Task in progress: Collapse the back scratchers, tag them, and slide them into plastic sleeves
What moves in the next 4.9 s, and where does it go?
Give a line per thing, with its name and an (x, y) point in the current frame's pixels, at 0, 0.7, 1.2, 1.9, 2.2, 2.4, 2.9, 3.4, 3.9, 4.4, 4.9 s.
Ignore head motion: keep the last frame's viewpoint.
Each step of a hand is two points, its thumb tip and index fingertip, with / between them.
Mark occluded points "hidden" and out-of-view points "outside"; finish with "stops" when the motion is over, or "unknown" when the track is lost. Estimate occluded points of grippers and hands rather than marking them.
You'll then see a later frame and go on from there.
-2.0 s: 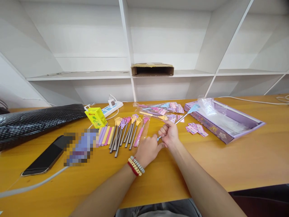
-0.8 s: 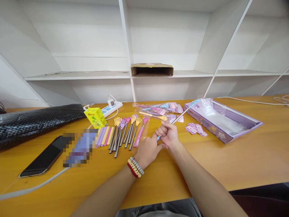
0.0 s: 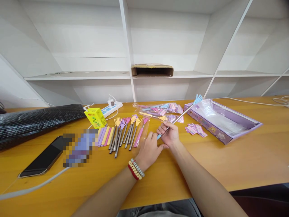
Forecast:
blue back scratcher: (178, 119) (178, 122) (176, 122) (177, 119) (180, 120) (180, 120) (179, 113) (181, 116) (186, 113) (180, 110) (178, 109)
light blue handle grip: (158, 137) (157, 141) (157, 140) (158, 140) (156, 140) (156, 140) (157, 139) (156, 140) (160, 144) (158, 134) (133, 123)
left hand: (166, 146)/(160, 139) (165, 144)/(156, 146) (164, 142)/(156, 144) (163, 142)/(158, 141) (163, 142)/(155, 146) (163, 142)/(155, 147) (163, 143)/(158, 142) (163, 143)/(155, 144) (166, 142)/(159, 151) (158, 136)/(160, 132) (134, 123)/(132, 123)
right hand: (164, 123)/(168, 127) (170, 118)/(171, 128) (167, 119)/(169, 126) (161, 122)/(167, 129) (163, 122)/(168, 130) (163, 122)/(168, 130) (159, 126)/(166, 129) (158, 125)/(166, 131) (165, 121)/(170, 127) (162, 122)/(167, 128) (161, 123)/(166, 127)

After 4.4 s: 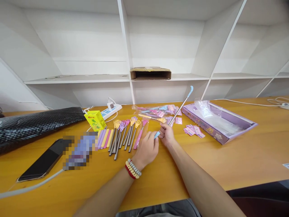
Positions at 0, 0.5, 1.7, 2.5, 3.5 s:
blue back scratcher: (178, 112) (177, 111) (175, 109) (176, 109) (173, 118)
light blue handle grip: (157, 135) (132, 125) (109, 129) (104, 138) (104, 138)
left hand: (157, 138)/(159, 134) (134, 125)/(132, 125) (112, 131)/(108, 131) (135, 126)/(131, 125) (158, 145)/(157, 147)
right hand: (161, 124)/(166, 129) (160, 125)/(165, 129) (159, 125)/(165, 128) (162, 120)/(162, 129) (164, 116)/(167, 113)

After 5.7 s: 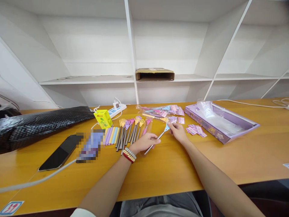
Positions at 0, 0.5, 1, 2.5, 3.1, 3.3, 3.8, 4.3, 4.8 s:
blue back scratcher: (158, 139) (138, 125) (135, 131) stops
pink back scratcher: (145, 128) (145, 128) (145, 128) (158, 138) (158, 138) (159, 139) (160, 152) (159, 158) (158, 159)
clear plastic sleeve: (147, 130) (147, 130) (147, 130) (160, 140) (160, 141) (160, 142) (161, 156) (160, 161) (159, 162)
pink paper tag: hidden hidden hidden (152, 120) (153, 120) (153, 121) (158, 127) (156, 129) (158, 130)
left hand: (161, 139)/(159, 144) (139, 130)/(136, 132) (146, 133)/(145, 132) (166, 164)/(165, 141) (165, 153)/(165, 144) (167, 158)/(166, 144) (165, 150)/(165, 150) (163, 145)/(163, 135) (165, 151)/(165, 140)
right hand: (170, 123)/(171, 131) (169, 126)/(168, 130) (166, 129)/(166, 132) (164, 135)/(165, 134) (163, 136)/(164, 135) stops

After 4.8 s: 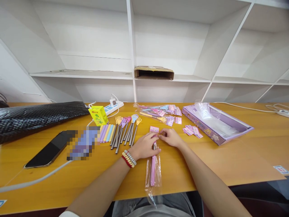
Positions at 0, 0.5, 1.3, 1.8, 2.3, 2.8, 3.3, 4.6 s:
pink back scratcher: (154, 160) (153, 161) (149, 159) (147, 149) (151, 147) (152, 146) (152, 145) (147, 136)
clear plastic sleeve: (154, 163) (152, 164) (148, 162) (145, 156) (146, 155) (147, 155) (148, 152) (147, 138)
pink paper tag: (154, 129) (156, 130) (158, 130) (158, 127) (163, 127) (164, 125) (166, 126) (182, 121)
left hand: (161, 151)/(162, 140) (161, 153)/(161, 142) (159, 153)/(162, 138) (155, 144)/(154, 139) (157, 145)/(158, 142) (157, 146)/(161, 142) (156, 144)/(158, 140) (149, 134)/(150, 126)
right hand: (159, 136)/(159, 135) (160, 135)/(158, 135) (161, 133)/(160, 133) (161, 134)/(160, 133) (162, 129)/(161, 127) (163, 127)/(163, 125) (166, 125)/(166, 124) (184, 121)/(188, 121)

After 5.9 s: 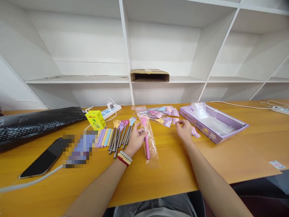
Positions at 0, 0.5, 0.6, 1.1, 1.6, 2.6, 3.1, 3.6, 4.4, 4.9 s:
pink back scratcher: (146, 138) (140, 129) (141, 130) (140, 129) (143, 129) (159, 129) (171, 122) (168, 125) (168, 133) (165, 133)
clear plastic sleeve: (148, 136) (137, 125) (137, 126) (136, 127) (136, 125) (135, 125) (144, 135) (148, 151) (151, 148) (151, 148)
left hand: (148, 131)/(143, 124) (140, 126)/(135, 125) (141, 126)/(135, 126) (140, 126)/(134, 127) (145, 128)/(141, 126) (134, 122)/(135, 123) (144, 127)/(143, 126) (150, 138)/(146, 126) (154, 145)/(155, 137) (153, 141)/(157, 138)
right hand: (177, 123)/(177, 124) (158, 139)/(158, 135) (159, 137)/(158, 133) (157, 140)/(157, 137) (158, 140)/(157, 137) (167, 132)/(168, 133) (167, 124)/(171, 131) (162, 129)/(163, 137) (162, 133)/(158, 135) (160, 132)/(157, 135)

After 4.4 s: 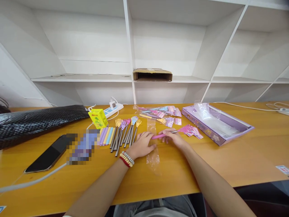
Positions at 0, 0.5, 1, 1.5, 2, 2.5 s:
pink back scratcher: (170, 133) (167, 133) (163, 131) (159, 134) (159, 134) (163, 128)
left hand: (156, 145)/(157, 136) (155, 140)/(158, 138) (152, 137)/(156, 132) (155, 138)/(156, 136) (156, 137)/(153, 134) (145, 130)/(140, 136)
right hand: (163, 133)/(159, 135) (162, 132)/(159, 135) (167, 126)/(160, 131) (164, 130)/(160, 131) (161, 131)/(164, 134) (188, 117)/(183, 122)

